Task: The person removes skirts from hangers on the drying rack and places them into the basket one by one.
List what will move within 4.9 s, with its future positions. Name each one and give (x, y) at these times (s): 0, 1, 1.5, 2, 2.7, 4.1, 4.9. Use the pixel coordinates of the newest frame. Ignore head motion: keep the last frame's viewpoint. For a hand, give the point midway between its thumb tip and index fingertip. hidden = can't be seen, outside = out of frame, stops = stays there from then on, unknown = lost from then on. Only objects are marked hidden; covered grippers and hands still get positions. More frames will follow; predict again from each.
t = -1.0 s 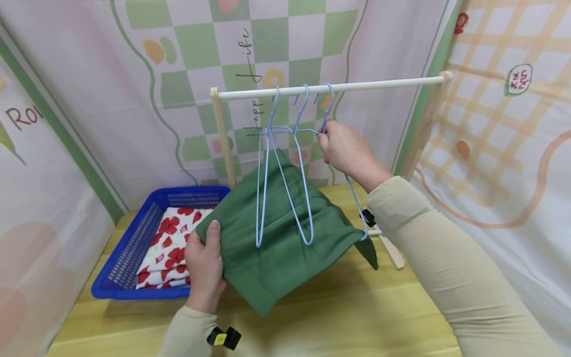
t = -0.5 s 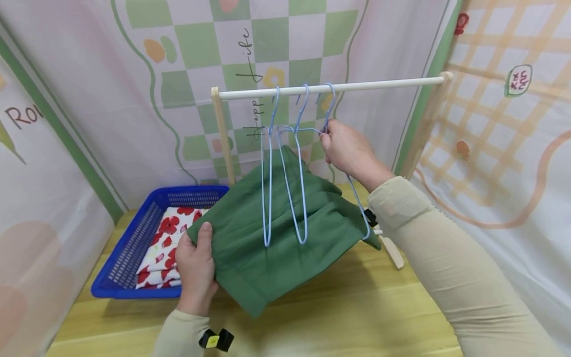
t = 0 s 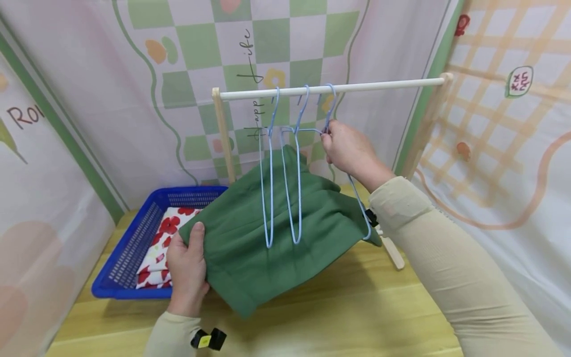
green skirt: (272, 233) (266, 230) (263, 240) (234, 268) (229, 260) (216, 253) (217, 261)
left hand: (212, 222) (203, 223) (197, 223) (193, 223) (201, 204) (209, 192) (214, 172)

